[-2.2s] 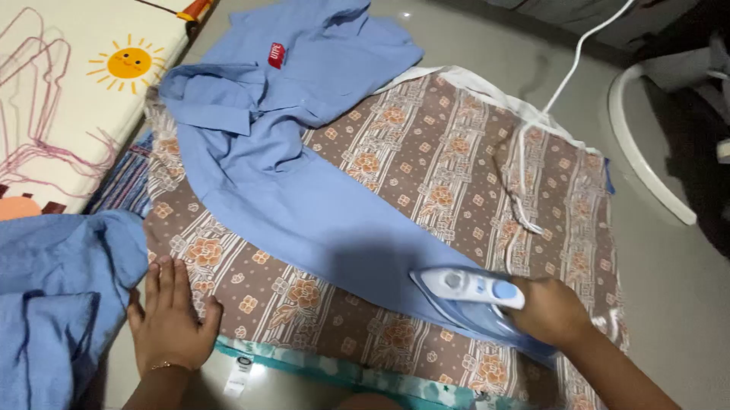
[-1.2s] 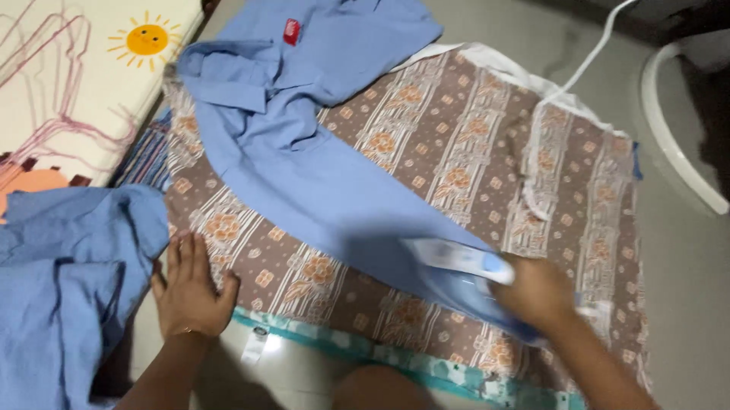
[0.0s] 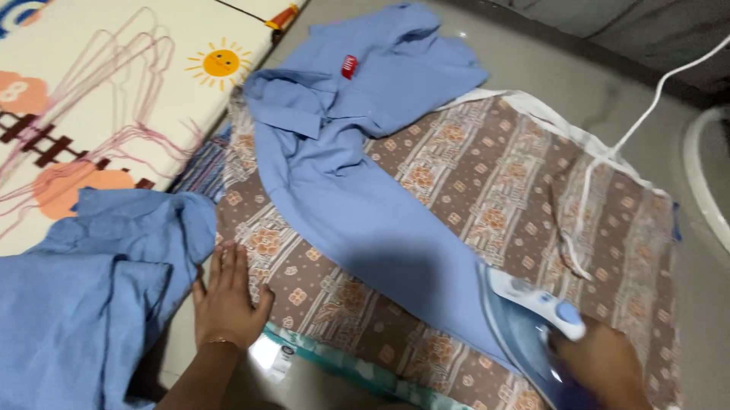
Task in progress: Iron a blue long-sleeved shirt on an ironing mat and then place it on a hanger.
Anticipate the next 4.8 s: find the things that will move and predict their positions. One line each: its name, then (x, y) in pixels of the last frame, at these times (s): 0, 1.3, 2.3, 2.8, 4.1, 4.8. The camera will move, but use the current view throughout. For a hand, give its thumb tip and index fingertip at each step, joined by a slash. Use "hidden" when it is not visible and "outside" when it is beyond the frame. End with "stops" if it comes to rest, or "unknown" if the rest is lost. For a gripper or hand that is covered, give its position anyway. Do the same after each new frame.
blue and white steam iron: (536, 333) (424, 237) (423, 271) (480, 323) hidden (438, 283)
right hand: (550, 337)/(564, 325) (432, 230)/(449, 217) (435, 272)/(446, 246) (507, 328)/(509, 310) unknown

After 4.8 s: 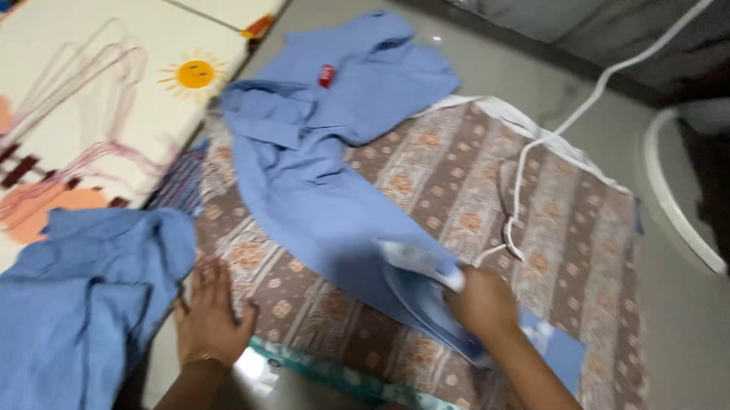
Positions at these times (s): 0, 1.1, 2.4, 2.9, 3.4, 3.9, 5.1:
blue and white steam iron: (431, 292) (572, 400) (533, 385) (526, 366) (528, 369) (531, 361) (707, 374)
blue long-sleeved shirt with red patch: (322, 159) (322, 159) (322, 159) (322, 159) (322, 159) (322, 159) (364, 179)
left hand: (251, 302)/(219, 260) (225, 292)/(219, 261) (280, 246)/(276, 269) (278, 246)/(269, 269) (276, 246)/(268, 265) (279, 245)/(273, 259) (288, 148)/(331, 141)
right hand: (445, 287)/(456, 269) (568, 391)/(589, 396) (535, 378)/(539, 359) (523, 360)/(529, 345) (504, 343)/(521, 344) (508, 337)/(530, 336) (397, 366)/(419, 285)

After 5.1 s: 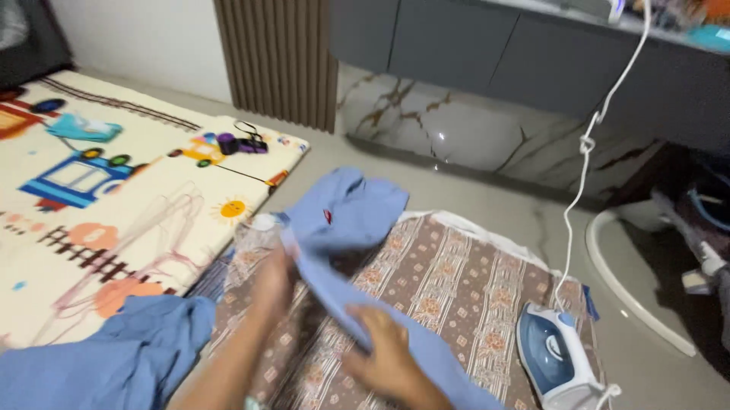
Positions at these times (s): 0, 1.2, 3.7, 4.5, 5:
blue long-sleeved shirt with red patch: (336, 268) (214, 225) outside (71, 349) (252, 308)
right hand: (348, 357)/(356, 308) (457, 255)/(444, 237) (401, 334)/(401, 318) (579, 334)/(574, 325) (476, 297)/(480, 289)

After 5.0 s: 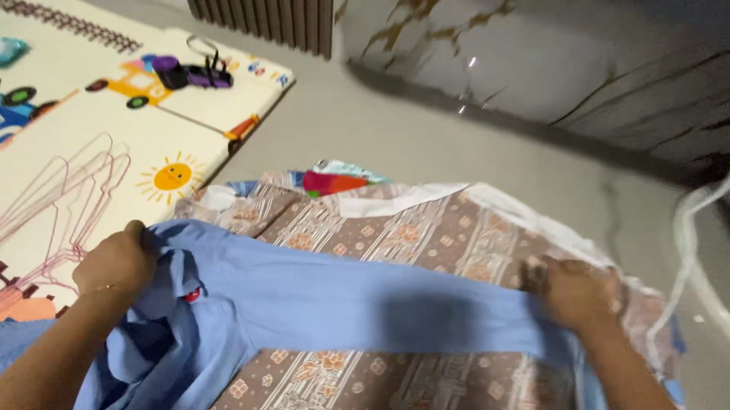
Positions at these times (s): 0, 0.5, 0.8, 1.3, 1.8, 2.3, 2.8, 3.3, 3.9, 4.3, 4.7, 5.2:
blue long-sleeved shirt with red patch: (240, 307) (271, 300) (282, 301) (277, 310) (277, 310) (254, 322) (260, 318) (251, 316) (256, 295) (259, 306) stops
left hand: (155, 241)/(144, 236) (295, 250)/(299, 238) (294, 247)/(293, 237) (358, 307)/(376, 288) (318, 301)/(305, 242) (270, 255)/(265, 234) (282, 237)/(282, 238) (325, 274)/(328, 251) (322, 246)/(322, 241) (332, 278)/(338, 267) (333, 278)/(324, 243) (345, 301)/(338, 254)
right hand: (536, 290)/(542, 278) (406, 345)/(394, 322) (445, 361)/(431, 343) (435, 303)/(434, 282) (404, 317)/(440, 266) (411, 301)/(444, 266) (410, 296)/(444, 262) (412, 299)/(444, 264) (410, 291)/(442, 260) (411, 291)/(444, 260) stops

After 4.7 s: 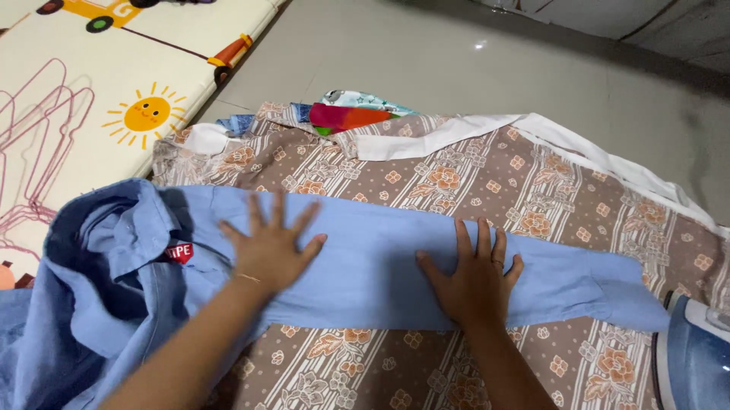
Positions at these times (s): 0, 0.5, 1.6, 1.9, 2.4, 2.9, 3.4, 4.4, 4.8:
blue long-sleeved shirt with red patch: (222, 279) (222, 279) (237, 272) (225, 290) (225, 290) (218, 288) (194, 306) stops
left hand: (323, 241)/(313, 198) (338, 267)/(330, 212) (343, 289)/(310, 235) (343, 292)/(312, 230) (329, 313)/(306, 219) (315, 296)/(299, 230) (294, 276)/(284, 232) (304, 296)/(284, 208) (292, 292)/(260, 201)
right hand: (418, 256)/(461, 221) (418, 257)/(463, 221) (569, 308)/(575, 293) (511, 288)/(519, 273) (319, 274)/(328, 225) (312, 213)/(314, 207) (312, 220)/(315, 212) (308, 255)/(331, 214) (458, 266)/(500, 232)

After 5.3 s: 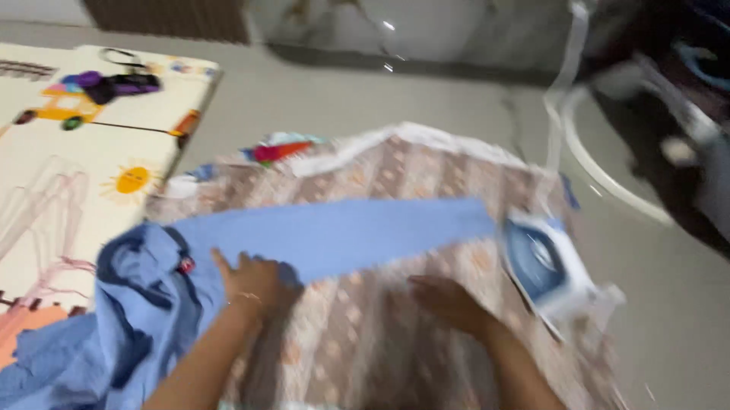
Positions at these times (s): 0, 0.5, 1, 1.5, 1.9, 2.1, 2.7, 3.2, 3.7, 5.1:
small spray bottle with black nozzle: hidden outside outside (342, 376) (332, 357) (420, 344) outside outside hidden hidden
left hand: (294, 288)/(272, 272) (333, 377)/(321, 344) (325, 377)/(317, 348) (203, 376)/(194, 358) (170, 377)/(168, 354) (197, 378)/(200, 354) (272, 389)/(272, 363) (343, 386)/(344, 360) (317, 337)/(305, 316) (274, 330)/(261, 295)
right hand: (427, 294)/(420, 282) outside outside (317, 339)/(326, 335) (299, 320)/(314, 310) (397, 299)/(414, 289) (609, 395)/(618, 392) outside (458, 335)/(454, 321) (540, 264)/(581, 270)

